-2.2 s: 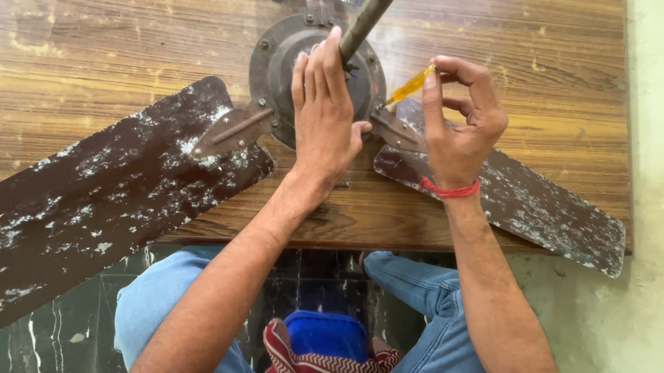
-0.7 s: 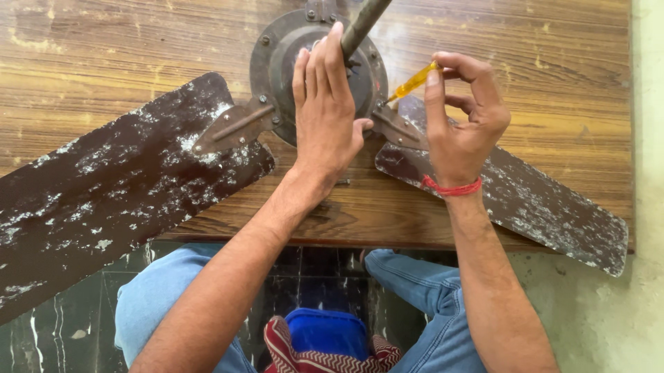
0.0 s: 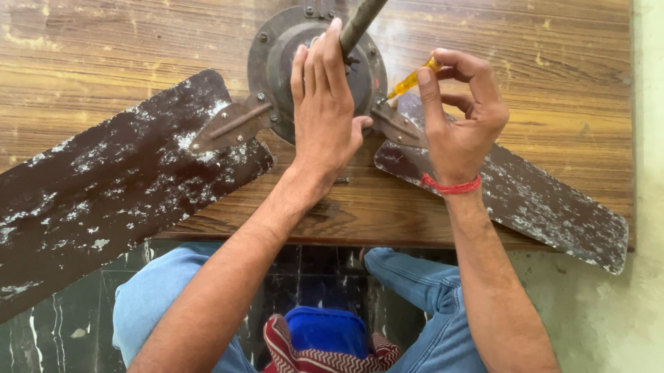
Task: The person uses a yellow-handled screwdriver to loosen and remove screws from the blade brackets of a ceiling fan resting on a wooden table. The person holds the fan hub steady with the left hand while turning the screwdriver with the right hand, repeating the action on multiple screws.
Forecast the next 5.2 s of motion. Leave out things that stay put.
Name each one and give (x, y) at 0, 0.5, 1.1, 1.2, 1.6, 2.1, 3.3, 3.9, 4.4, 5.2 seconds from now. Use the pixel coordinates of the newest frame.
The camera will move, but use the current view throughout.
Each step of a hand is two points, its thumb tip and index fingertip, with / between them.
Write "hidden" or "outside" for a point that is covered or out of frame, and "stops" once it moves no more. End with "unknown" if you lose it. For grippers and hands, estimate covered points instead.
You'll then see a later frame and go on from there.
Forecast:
yellow-handled screwdriver: (411, 80) (414, 80) (427, 121) (426, 102) (413, 108) hidden hidden hidden (423, 118) (398, 102)
small metal screw: (381, 102) (381, 102) (381, 102) (381, 102) (382, 98) (383, 99) hidden hidden (340, 181) (340, 181)
left hand: (377, 116)/(334, 29) (378, 116)/(332, 28) (377, 114)/(333, 30) (376, 113)/(333, 29) (375, 113)/(334, 28) (376, 118)/(337, 28) (355, 100)/(341, 27) (356, 101)/(340, 28) (369, 114)/(342, 29) (371, 113)/(340, 29)
right hand: (423, 72)/(435, 60) (435, 71)/(441, 52) (438, 74)/(424, 72) (409, 89)/(405, 84) (380, 105)/(388, 94) (387, 100)/(388, 89) (341, 181)/(344, 171) (344, 183)/(344, 170) (432, 103)/(416, 82) (409, 90)/(416, 74)

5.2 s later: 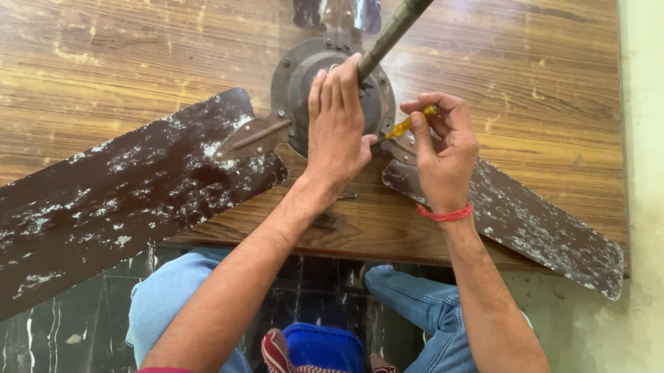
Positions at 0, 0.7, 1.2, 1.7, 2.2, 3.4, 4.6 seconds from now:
right hand: (414, 115)/(421, 101) (403, 118)/(412, 96) (402, 121)/(401, 108) (400, 121)/(396, 101) (410, 116)/(417, 99) (417, 114)/(424, 102) (415, 115)/(421, 105)

